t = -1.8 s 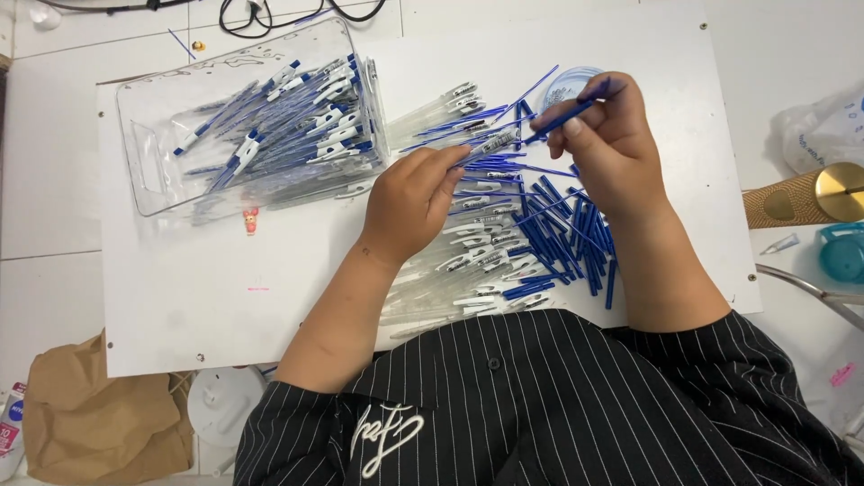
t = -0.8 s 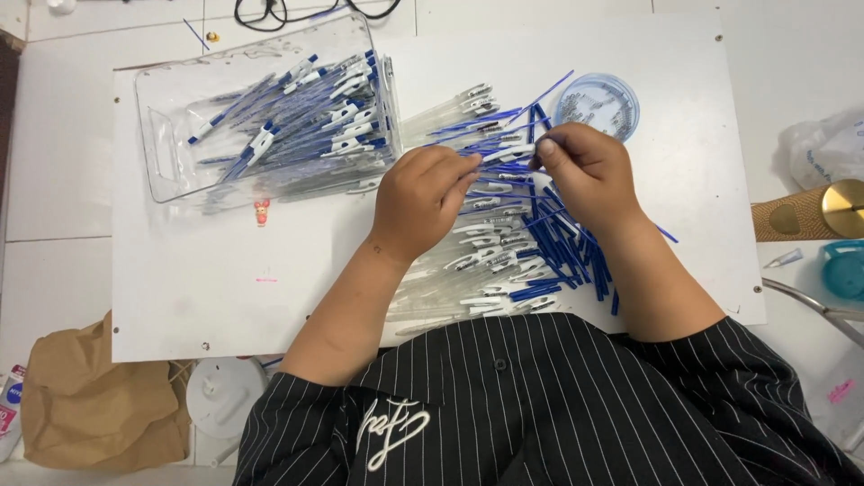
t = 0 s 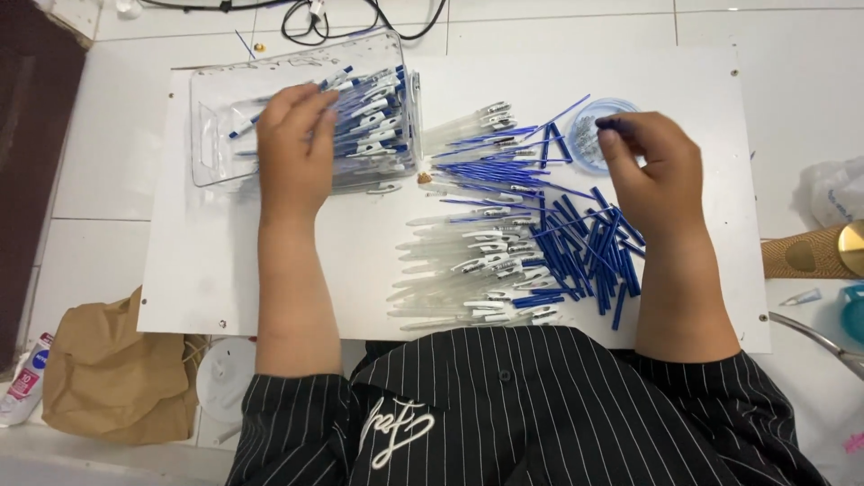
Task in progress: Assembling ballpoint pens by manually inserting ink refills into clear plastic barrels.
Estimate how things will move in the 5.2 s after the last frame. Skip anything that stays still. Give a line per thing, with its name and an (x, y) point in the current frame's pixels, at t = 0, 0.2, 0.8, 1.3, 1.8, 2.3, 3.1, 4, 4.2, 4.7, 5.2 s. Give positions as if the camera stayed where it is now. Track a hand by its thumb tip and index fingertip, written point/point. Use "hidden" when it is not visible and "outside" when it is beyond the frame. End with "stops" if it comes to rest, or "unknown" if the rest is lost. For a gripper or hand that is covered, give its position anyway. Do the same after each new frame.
clear pen barrel with white clip: hidden hidden (445, 229) (498, 162) (523, 173) (530, 176) (534, 179) (541, 176) stops
left hand: (330, 117)/(336, 98) (400, 207)/(403, 189) (440, 234)/(435, 223) (457, 178)/(455, 171) (490, 191)/(493, 177) (499, 192)/(496, 185) (499, 196)/(500, 182) (501, 190)/(505, 181) (501, 189)/(505, 182) (499, 191)/(505, 180) (501, 192)/(502, 188)
right hand: (605, 136)/(601, 122) (612, 132)/(610, 121) (623, 139)/(627, 129) (611, 149)/(621, 133) (630, 136)/(634, 126) (626, 139)/(632, 131) (631, 126)/(634, 119) (621, 133)/(605, 140) (611, 138)/(601, 145) (598, 149)/(593, 150) (628, 134)/(587, 117)

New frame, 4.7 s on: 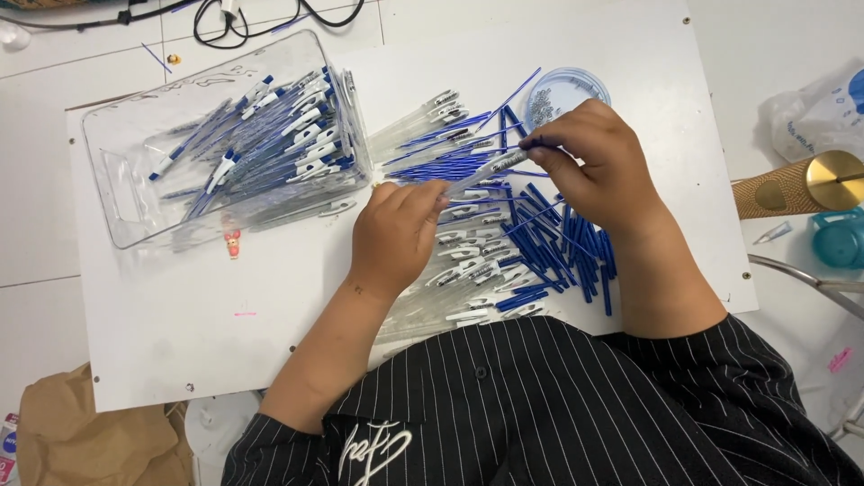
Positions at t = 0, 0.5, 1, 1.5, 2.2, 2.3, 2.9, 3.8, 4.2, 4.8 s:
clear pen barrel with white clip: (479, 174) (479, 174) (448, 163) (465, 168) (475, 172) (471, 170) (470, 163) (459, 157) (464, 162) (470, 169)
thin blue ink refill: (531, 173) (531, 173) (520, 172) (579, 131) (543, 141) (497, 155) hidden hidden hidden hidden
short blue plunger tube: (504, 128) (504, 128) (504, 128) (504, 128) (504, 128) (504, 128) (504, 128) (531, 124) (540, 124) (535, 136)
left hand: (441, 200)/(448, 187) (445, 201)/(446, 195) (428, 201)/(424, 189) (438, 200)/(434, 188) (446, 202)/(444, 187) (443, 201)/(439, 189) (438, 199)/(432, 182) (426, 192)/(426, 178) (429, 194)/(429, 178) (430, 193)/(433, 182)
right hand: (533, 141)/(527, 144) (556, 123)/(515, 110) (525, 153)/(525, 139) (644, 83)/(627, 93) (576, 122)/(553, 122) (528, 154)/(514, 138) (526, 155)/(511, 154) (559, 128)/(555, 117) (567, 121)/(559, 111) (557, 120)/(543, 126)

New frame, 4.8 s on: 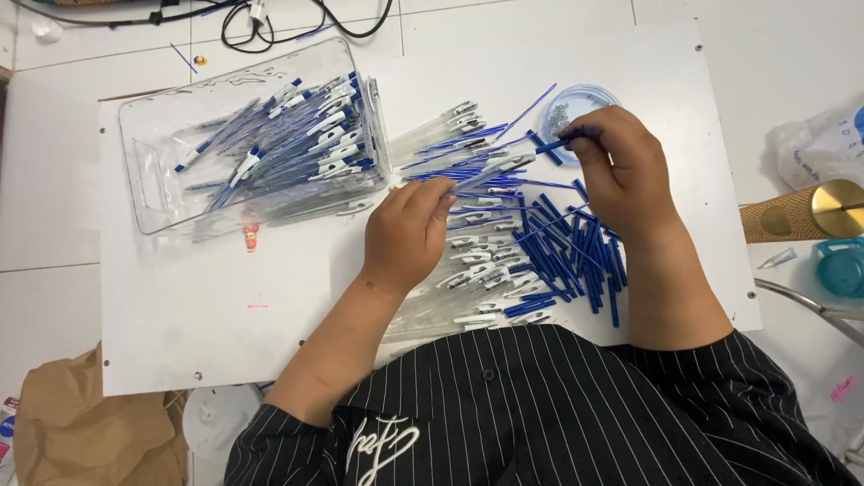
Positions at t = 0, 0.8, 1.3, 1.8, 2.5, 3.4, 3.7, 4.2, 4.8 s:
short blue plunger tube: (555, 144) (545, 158) (548, 145) (540, 163) hidden hidden hidden hidden hidden
clear pen barrel with white clip: hidden hidden hidden hidden hidden hidden (461, 217) (457, 210) (460, 186)
left hand: (448, 196)/(451, 186) (452, 202)/(458, 190) (452, 202)/(456, 187) (446, 201)/(452, 189) (448, 201)/(458, 185) (454, 224)/(446, 196) (448, 223)/(445, 219) (446, 206)/(445, 198) (439, 200)/(442, 192)
right hand: (575, 130)/(561, 136) (544, 155)/(539, 165) (557, 141)/(549, 147) (545, 161)/(538, 165) (547, 143)/(538, 184) (591, 122)/(589, 112) (584, 140)/(583, 128) (577, 140)/(579, 127) (596, 129)/(590, 124)

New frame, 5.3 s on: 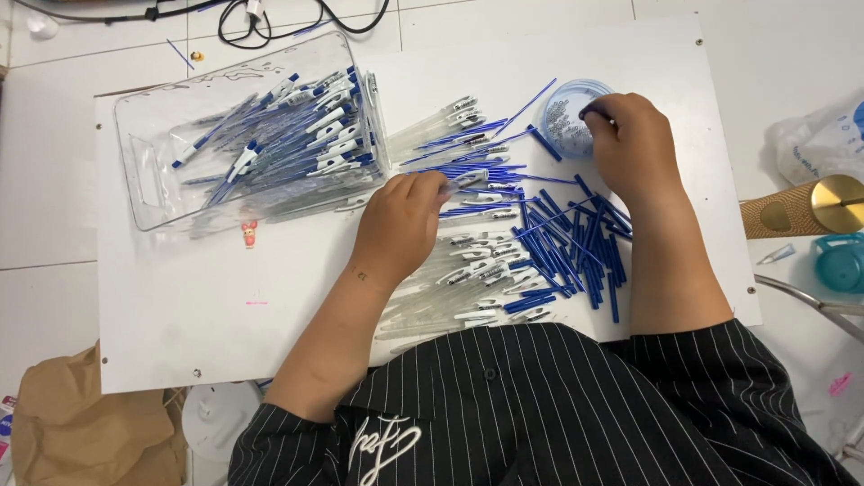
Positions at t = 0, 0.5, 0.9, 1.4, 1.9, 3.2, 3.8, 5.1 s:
clear pen barrel with white clip: (462, 181) (471, 184) (472, 191) (454, 166) (454, 169) (475, 186) (446, 161) (473, 179)
thin blue ink refill: (547, 178) (547, 178) (547, 178) (547, 178) (524, 177) (513, 175) hidden hidden
left hand: (443, 190)/(443, 182) (448, 194)/(451, 184) (451, 197)/(457, 185) (437, 185)/(438, 173) (438, 182)/(435, 173) (452, 196)/(456, 186) (424, 178)/(430, 164) (450, 194)/(456, 177)
right hand: (596, 119)/(590, 107) (514, 180)/(511, 168) (507, 186)/(506, 172) (531, 155)/(530, 137) (550, 181)/(548, 161) (521, 171)/(513, 167) (548, 159)/(549, 137) (531, 167)/(538, 147)

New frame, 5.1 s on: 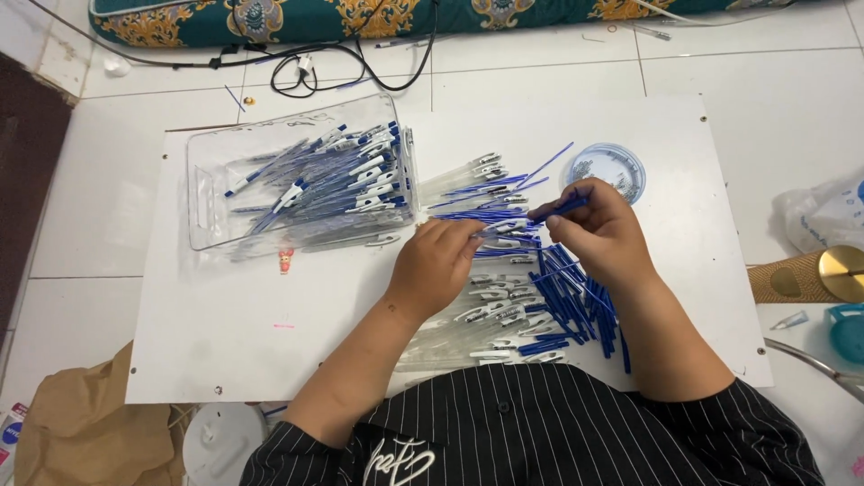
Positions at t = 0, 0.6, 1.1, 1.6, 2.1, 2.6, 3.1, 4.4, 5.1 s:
clear pen barrel with white clip: (497, 228) (499, 232) (496, 235) (495, 239) (498, 230) (501, 237) (423, 197) hidden hidden
short blue plunger tube: (562, 207) (561, 209) (539, 219) (533, 230) (531, 222) hidden hidden hidden hidden
clear pen barrel with white clip: hidden hidden hidden hidden hidden hidden hidden (490, 273) (491, 220)
left hand: (476, 240)/(482, 225) (479, 242)/(487, 228) (478, 245)/(484, 231) (479, 247)/(482, 235) (476, 241)/(481, 227) (480, 247)/(485, 234) (411, 208)/(422, 194) (482, 289)/(482, 280) (463, 244)/(475, 224)
right hand: (550, 221)/(557, 204) (556, 215)/(561, 202) (545, 213)/(521, 217) (539, 216)/(518, 239) (538, 223)/(532, 219) (537, 212)/(535, 252) (599, 188)/(572, 188) (583, 198)/(588, 190) (551, 220)/(544, 216)

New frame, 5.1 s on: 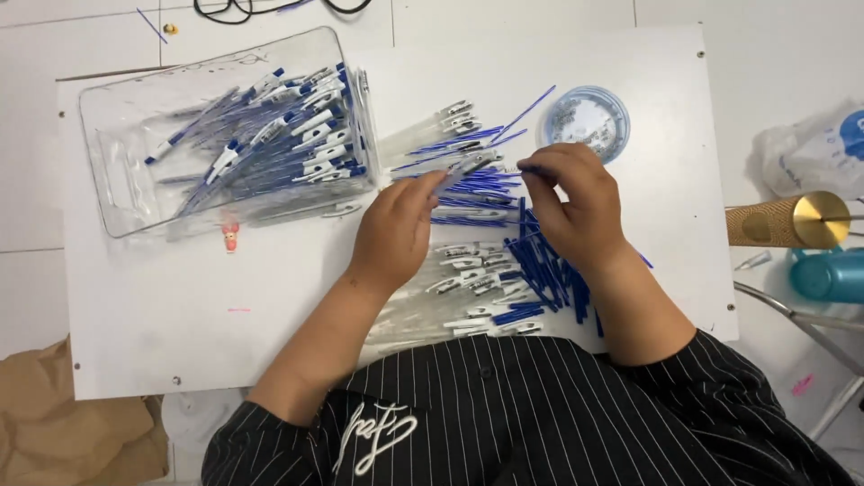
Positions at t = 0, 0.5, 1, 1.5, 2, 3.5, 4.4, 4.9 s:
clear pen barrel with white clip: (463, 170) (473, 180) (471, 184) (396, 144) (439, 151) (467, 190) (462, 186) (450, 177)
thin blue ink refill: (524, 113) (524, 113) (524, 113) (524, 113) (502, 120) (593, 141) hidden hidden
short blue plunger tube: hidden hidden hidden hidden hidden (562, 194) (529, 195) (518, 156)
left hand: (432, 199)/(445, 175) (430, 200)/(456, 176) (434, 205)/(456, 184) (397, 178)/(397, 158) (419, 177)/(419, 159) (438, 203)/(452, 187) (436, 205)/(442, 187) (432, 195)/(437, 183)
right hand: (530, 166)/(521, 163) (531, 156)/(518, 159) (511, 171)/(504, 161) (537, 146)/(528, 131) (526, 105)/(520, 96) (619, 131)/(590, 144) (542, 206)/(541, 188) (528, 164)/(522, 148)

